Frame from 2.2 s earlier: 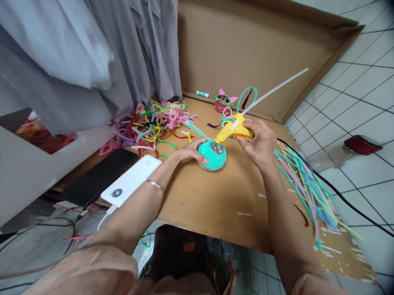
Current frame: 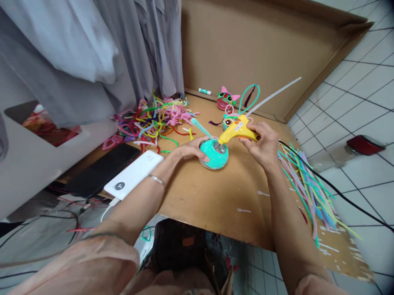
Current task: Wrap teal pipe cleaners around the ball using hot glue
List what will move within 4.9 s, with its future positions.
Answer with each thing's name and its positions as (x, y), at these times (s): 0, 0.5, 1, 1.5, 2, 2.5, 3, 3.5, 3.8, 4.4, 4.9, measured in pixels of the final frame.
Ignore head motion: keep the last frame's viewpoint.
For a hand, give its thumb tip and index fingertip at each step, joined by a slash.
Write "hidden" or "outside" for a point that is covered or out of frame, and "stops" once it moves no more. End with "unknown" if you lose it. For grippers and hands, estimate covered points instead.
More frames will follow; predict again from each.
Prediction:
ball wrapped in teal pipe cleaners: (214, 154) (215, 154) (214, 155) (214, 155) (214, 155) (214, 155) (214, 155) (213, 151) (212, 146) stops
yellow hot glue gun: (238, 130) (240, 128) (240, 129) (238, 129) (239, 129) (243, 129) (239, 131) (249, 142) (246, 155) (252, 158) (252, 158)
teal pipe cleaner strand: (202, 129) (203, 130) (207, 134) (205, 131) (208, 133) (206, 131) (208, 131) (206, 131) (208, 124) (246, 144) (250, 149)
left hand: (208, 161)/(219, 142) (208, 162)/(219, 142) (208, 162)/(220, 143) (209, 162)/(220, 143) (209, 162)/(220, 143) (209, 162)/(221, 143) (208, 162)/(220, 143) (208, 159)/(219, 140) (209, 154)/(215, 134) stops
right hand: (237, 136)/(243, 130) (241, 135)/(246, 128) (242, 135)/(247, 128) (239, 137)/(244, 130) (240, 136)/(245, 130) (244, 136)/(249, 129) (242, 138)/(246, 132) (248, 145)/(252, 148) (246, 156)/(252, 157) (216, 136)/(213, 138) (223, 143)/(222, 146)

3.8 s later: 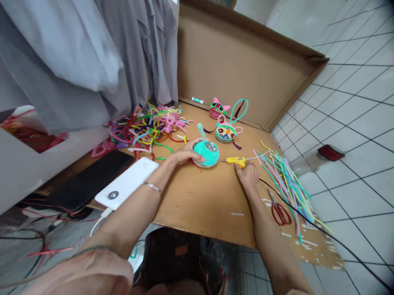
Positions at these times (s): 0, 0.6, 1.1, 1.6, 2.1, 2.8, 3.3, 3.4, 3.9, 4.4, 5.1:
teal pipe cleaner strand: (203, 134) (238, 152) (241, 157) (242, 161) (238, 166) (238, 167) (238, 167) (238, 167) (238, 167) (237, 168) (219, 178)
left hand: (204, 161)/(209, 143) (207, 164)/(210, 143) (207, 165)/(211, 144) (207, 165)/(211, 145) (205, 165)/(211, 145) (206, 165)/(214, 146) (205, 164)/(212, 148) (205, 164)/(213, 147) (207, 163)/(215, 147) (212, 150)/(215, 147) (205, 147)/(208, 143)
right hand: (237, 163)/(242, 164) (211, 145)/(208, 147) (217, 151)/(216, 154) (215, 154)/(213, 157) (213, 155)/(211, 157) (213, 155)/(210, 157) (212, 155)/(210, 156) (212, 155)/(210, 156) (213, 155)/(211, 157) (212, 155)/(209, 157) (214, 158)/(219, 151)

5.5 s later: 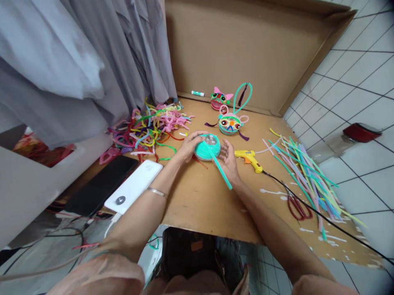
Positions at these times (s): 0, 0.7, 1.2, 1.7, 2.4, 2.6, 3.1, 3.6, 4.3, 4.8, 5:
ball wrapped in teal pipe cleaners: (207, 147) (202, 136) (214, 151) (218, 156) (214, 160) (210, 162) (210, 158) (208, 147) (211, 150) (217, 158) (222, 167)
yellow hot glue gun: (248, 157) (248, 157) (248, 157) (248, 157) (248, 157) (248, 157) (248, 159) (244, 154) (254, 143) (246, 146) (240, 146)
teal pipe cleaner strand: (220, 169) (217, 179) (214, 187) (214, 196) (198, 200) (187, 201) (198, 198) (206, 184) (207, 187) (207, 202) (194, 213)
left hand: (205, 138)/(207, 134) (194, 127)/(197, 123) (211, 145)/(215, 139) (218, 156)/(225, 138) (212, 161)/(221, 138) (208, 162)/(218, 139) (208, 155)/(214, 144) (205, 144)/(208, 133) (209, 146)/(212, 135) (216, 155)/(220, 144) (220, 162)/(228, 150)
right hand: (212, 155)/(223, 140) (217, 160)/(220, 147) (228, 148)/(229, 142) (224, 153)/(230, 146) (220, 158)/(226, 153) (219, 157)/(223, 155) (233, 153)/(235, 149) (244, 159)/(251, 156) (253, 151)/(261, 145) (245, 152)/(252, 149) (239, 153)/(246, 150)

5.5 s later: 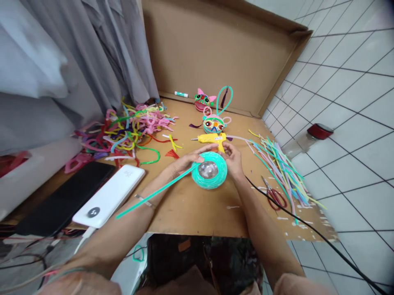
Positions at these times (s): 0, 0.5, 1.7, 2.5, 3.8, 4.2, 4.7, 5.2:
ball wrapped in teal pipe cleaners: (209, 170) (208, 170) (212, 175) (212, 174) (199, 149) (200, 151) (200, 154) (202, 156)
yellow hot glue gun: (213, 139) (211, 141) (217, 148) (214, 146) (237, 155) (237, 159) stops
teal pipe cleaner strand: (155, 193) (156, 189) (165, 204) (169, 204) (208, 168) (219, 174) (238, 157) (236, 149)
left hand: (204, 161)/(218, 146) (202, 162)/(218, 148) (207, 170)/(221, 158) (207, 169)/(221, 154) (194, 140)/(192, 137) (198, 142)/(194, 139) (201, 146)/(196, 141) (202, 147)/(199, 144)
right hand: (217, 151)/(220, 145) (228, 141)/(226, 146) (236, 138)/(235, 144) (223, 146)/(233, 141) (248, 149)/(256, 153) (218, 152)/(225, 146) (210, 153)/(210, 154) (211, 153)/(214, 154)

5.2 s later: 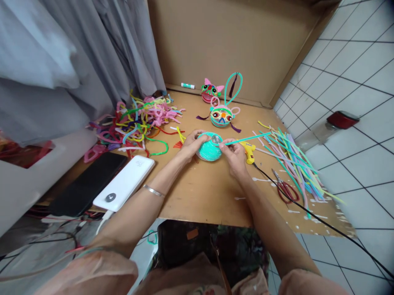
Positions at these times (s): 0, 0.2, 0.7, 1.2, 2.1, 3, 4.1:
teal pipe cleaner strand: (246, 139) (245, 139) (245, 134) (251, 149) (253, 147) (254, 148) (251, 150)
left hand: (210, 138)/(207, 135) (210, 138)/(207, 136) (213, 142)/(211, 137) (213, 142)/(212, 137) (216, 144)/(214, 140) (214, 145)/(216, 140) (209, 139)/(206, 134)
right hand: (220, 144)/(223, 145) (219, 145)/(224, 145) (219, 150)/(223, 142) (215, 150)/(222, 139) (213, 150)/(220, 141) (214, 149)/(222, 140) (219, 146)/(226, 139)

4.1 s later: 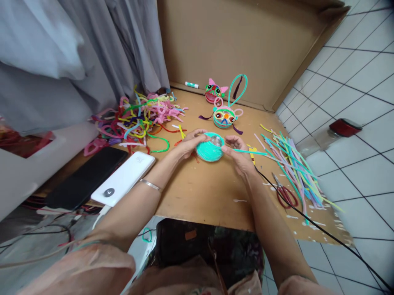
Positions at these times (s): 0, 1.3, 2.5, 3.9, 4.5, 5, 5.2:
teal pipe cleaner strand: (252, 152) (241, 140) (237, 141) (253, 149) (241, 162) (217, 125) (204, 96)
left hand: (210, 139)/(208, 134) (211, 142)/(209, 135) (211, 143)/(213, 133) (218, 158)/(217, 136) (222, 161)/(224, 141) (215, 145)/(210, 131) (213, 139)/(207, 127)
right hand: (221, 147)/(228, 141) (221, 149)/(225, 148) (219, 152)/(224, 142) (225, 149)/(229, 140) (217, 148)/(215, 148) (227, 144)/(226, 137) (242, 143)/(249, 144)

